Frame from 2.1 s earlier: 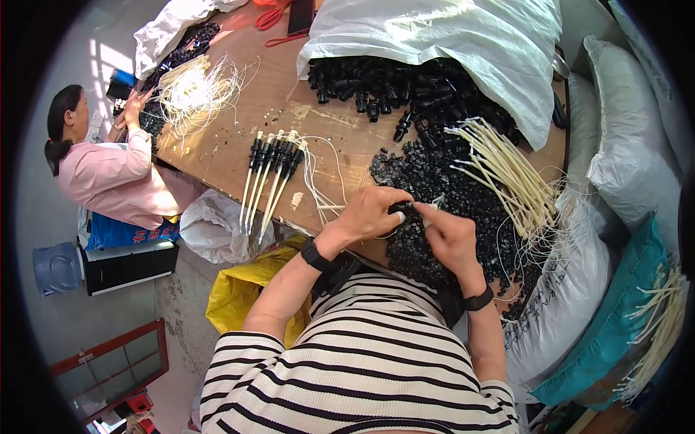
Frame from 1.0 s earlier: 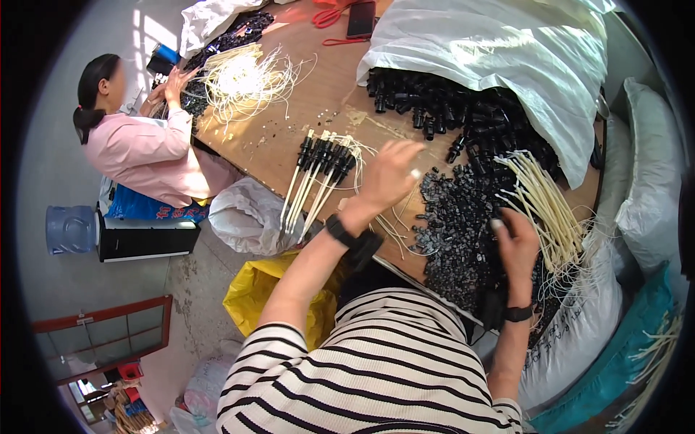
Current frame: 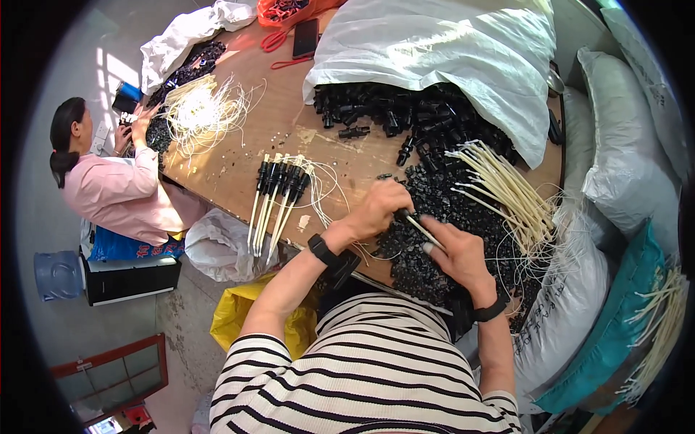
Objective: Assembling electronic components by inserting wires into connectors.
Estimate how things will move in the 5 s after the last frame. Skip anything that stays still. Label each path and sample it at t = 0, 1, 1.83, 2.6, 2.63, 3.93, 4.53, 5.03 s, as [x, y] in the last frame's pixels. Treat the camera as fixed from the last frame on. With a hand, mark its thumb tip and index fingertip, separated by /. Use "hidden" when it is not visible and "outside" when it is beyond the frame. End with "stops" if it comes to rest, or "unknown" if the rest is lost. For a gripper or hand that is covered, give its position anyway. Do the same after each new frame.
cream rod with white wire: [425, 232] [368, 222] [365, 234] [383, 236] [383, 236] [366, 230] [303, 209] hidden
black plastic connector: [400, 214] [399, 214] [404, 232] [418, 237] [417, 235] [401, 224] [327, 187] hidden
left hand: [392, 210]/[407, 209] [391, 224]/[403, 207] [403, 239]/[417, 217] [372, 176]/[384, 165] [372, 176]/[384, 165] [401, 229]/[411, 213] [325, 191]/[323, 183] [404, 163]/[405, 150]
right hand: [435, 247]/[433, 220] [426, 230]/[425, 227] [417, 236]/[415, 230] [430, 231]/[428, 230] [430, 231]/[428, 229] [425, 231]/[416, 220] [418, 214]/[423, 204] [488, 217]/[489, 211]

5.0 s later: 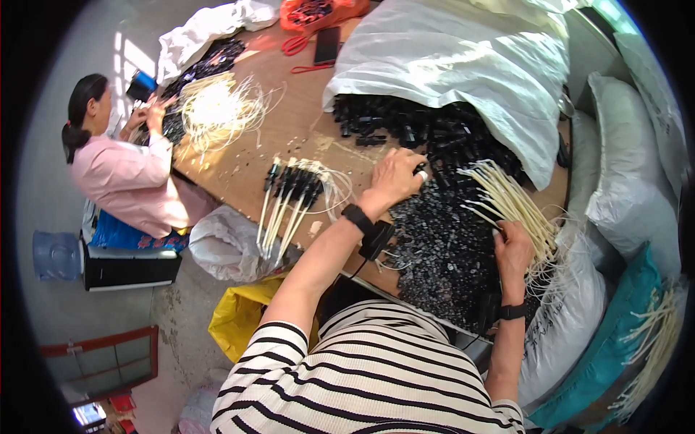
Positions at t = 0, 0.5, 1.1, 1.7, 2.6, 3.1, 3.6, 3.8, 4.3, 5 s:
cream rod with white wire: [489, 219] [460, 203] [451, 239] [410, 222] [385, 240] [394, 250] [394, 250] [394, 250] [384, 240] [386, 243]
black plastic connector: [419, 168] [405, 190] [424, 237] [412, 224] [416, 243] [424, 253] [423, 249] [424, 248] [417, 248] [421, 242]
small black plastic cap: hidden hidden hidden hidden hidden [376, 201] [426, 231] [424, 231] [420, 232] hidden
left hand: [419, 176]/[421, 164] [400, 196]/[411, 181] [426, 238]/[445, 231] [412, 235]/[419, 224] [412, 242]/[417, 236] [373, 207]/[382, 197] [410, 232]/[422, 221] [427, 246]/[442, 240] [413, 232]/[418, 226] [417, 245]/[422, 233]
right hand: [495, 235]/[497, 228] [476, 236]/[474, 220] [458, 245]/[464, 226] [429, 247]/[432, 240] [425, 248]/[426, 240] [435, 246]/[434, 247] [432, 241]/[430, 240] [432, 243]/[428, 239] [431, 243]/[431, 238] [438, 253]/[431, 238]

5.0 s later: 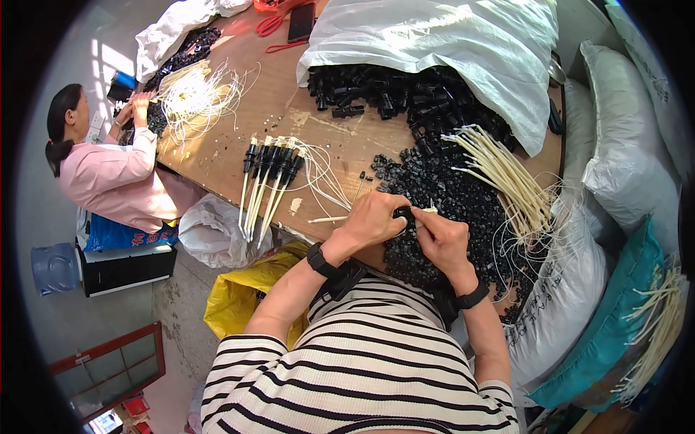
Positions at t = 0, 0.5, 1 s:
cream rod with white wire: [364, 216] [337, 210] [271, 201]
black plastic connector: [403, 214] [393, 211] [265, 155]
left hand: [399, 217]/[405, 204] [393, 218]/[401, 208] [265, 159]/[260, 146]
right hand: [422, 224]/[413, 209] [408, 216]/[414, 215] [393, 214]/[392, 206]

